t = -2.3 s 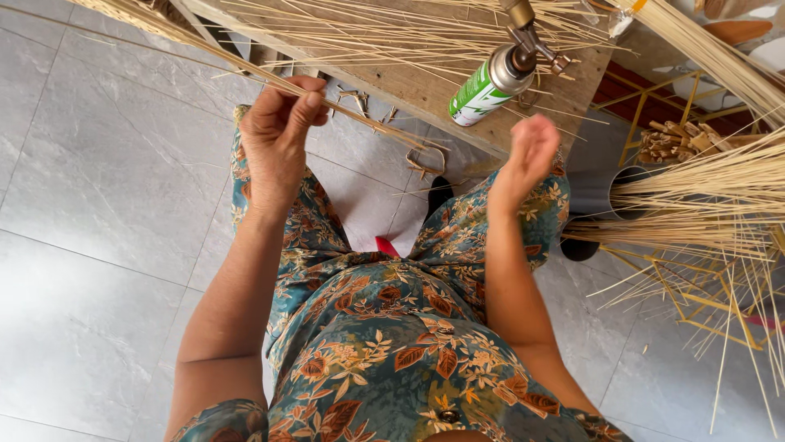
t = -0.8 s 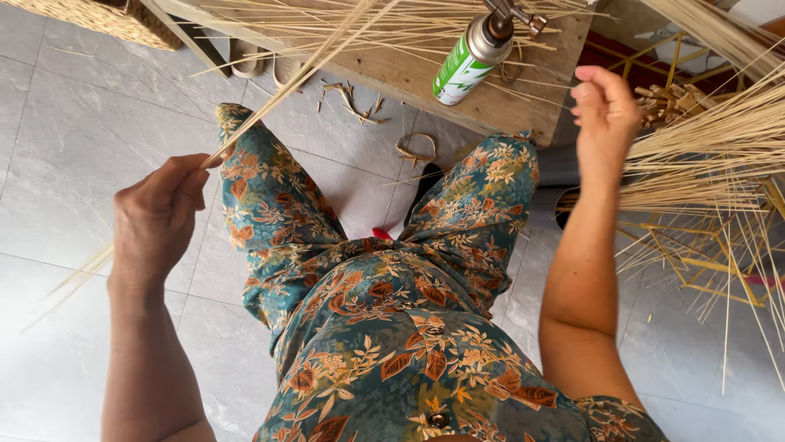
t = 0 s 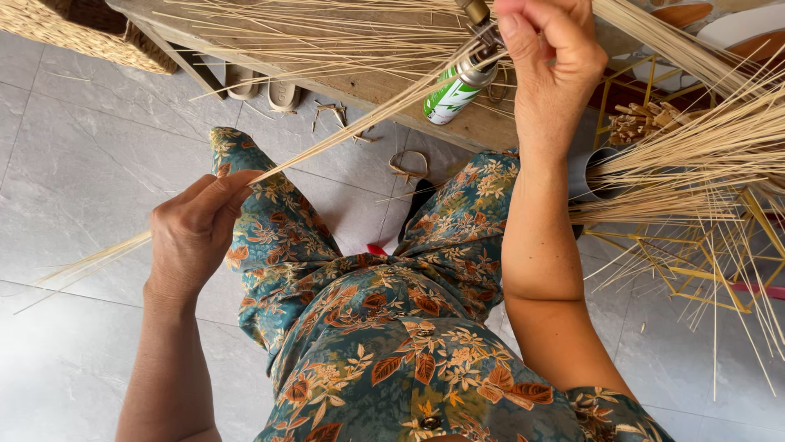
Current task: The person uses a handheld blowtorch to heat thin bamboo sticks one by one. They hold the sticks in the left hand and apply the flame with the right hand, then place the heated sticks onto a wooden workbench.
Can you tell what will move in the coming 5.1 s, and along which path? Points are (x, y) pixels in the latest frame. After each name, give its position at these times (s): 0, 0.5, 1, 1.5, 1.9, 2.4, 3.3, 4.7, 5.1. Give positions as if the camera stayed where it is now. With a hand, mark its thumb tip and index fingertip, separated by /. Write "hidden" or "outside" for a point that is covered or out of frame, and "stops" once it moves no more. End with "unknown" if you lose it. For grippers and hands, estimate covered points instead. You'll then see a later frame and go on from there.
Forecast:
bunch of thin bamboo sticks: (321, 146) (317, 146) (303, 153) (270, 118) (235, 85) (261, 74) (281, 76) (323, 81) (314, 82)
blowtorch with green and white gas canister: (466, 77) (466, 77) (466, 77) (466, 77) (466, 77) (459, 69) (424, 144) (499, 90) (457, 132)
left hand: (250, 188)/(254, 173) (248, 186)/(251, 171) (245, 184)/(246, 168) (215, 167)/(216, 164) (209, 164)/(223, 158) (237, 151)/(254, 147) (257, 140)/(276, 140) (276, 155)/(292, 155) (275, 151)/(289, 145)
right hand: (502, 14)/(507, 6) (558, 9)/(557, 2) (495, 54)/(486, 47) outside (526, 85)/(552, 64) (440, 81)/(482, 38) (409, 161)/(434, 121) (474, 100)/(532, 57) (437, 149)/(465, 110)

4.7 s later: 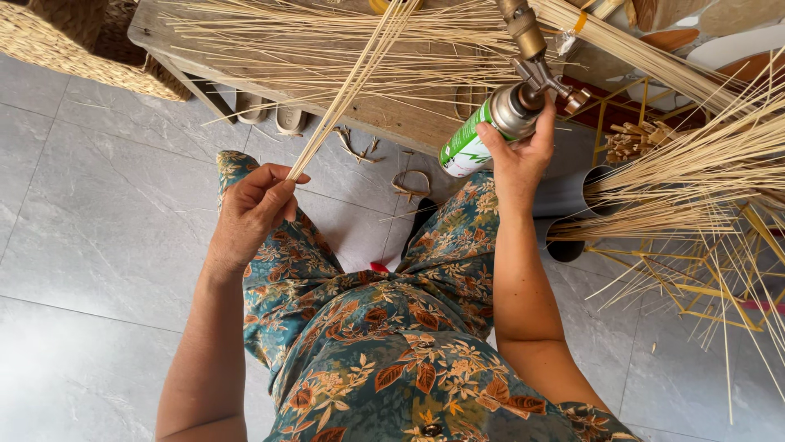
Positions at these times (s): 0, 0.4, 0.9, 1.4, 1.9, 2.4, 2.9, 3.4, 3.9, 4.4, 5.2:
bunch of thin bamboo sticks: (336, 110) (328, 111) (320, 121) (326, 118) (329, 113) (320, 110) (316, 113) (310, 106) (298, 107) (323, 112) (318, 114)
blowtorch with green and white gas canister: (503, 119) (463, 158) (444, 175) (473, 142) (499, 127) (509, 131) (513, 130) (486, 148) (418, 188) (442, 169) (435, 179)
left hand: (291, 180)/(306, 179) (291, 176)/(304, 170) (291, 171)/(295, 162) (294, 172)/(295, 165) (290, 174)/(290, 164) (274, 166)/(273, 155) (276, 166)/(274, 159) (279, 160)/(282, 160) (285, 150)/(306, 153) (303, 151)/(315, 148) (302, 142)/(328, 144)
right hand: (479, 126)/(533, 86) (444, 171)/(471, 135) (430, 189)/(458, 144) (458, 156)/(505, 111) (473, 138)/(527, 96) (482, 139)/(532, 99) (488, 140)/(541, 100) (464, 159)/(499, 124) (410, 207)/(430, 168) (435, 181)/(464, 144) (430, 192)/(456, 154)

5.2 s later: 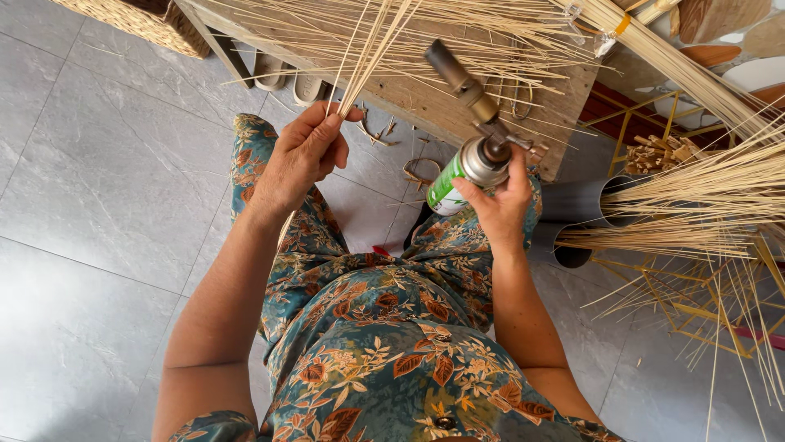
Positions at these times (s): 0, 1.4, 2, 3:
blowtorch with green and white gas canister: (478, 166) (477, 164) (461, 173) (481, 164)
left hand: (335, 111)/(361, 117) (348, 123)/(364, 129) stops
right hand: (456, 180)/(489, 144) (456, 179)/(489, 141) (442, 192)/(472, 148) (456, 179)/(489, 142)

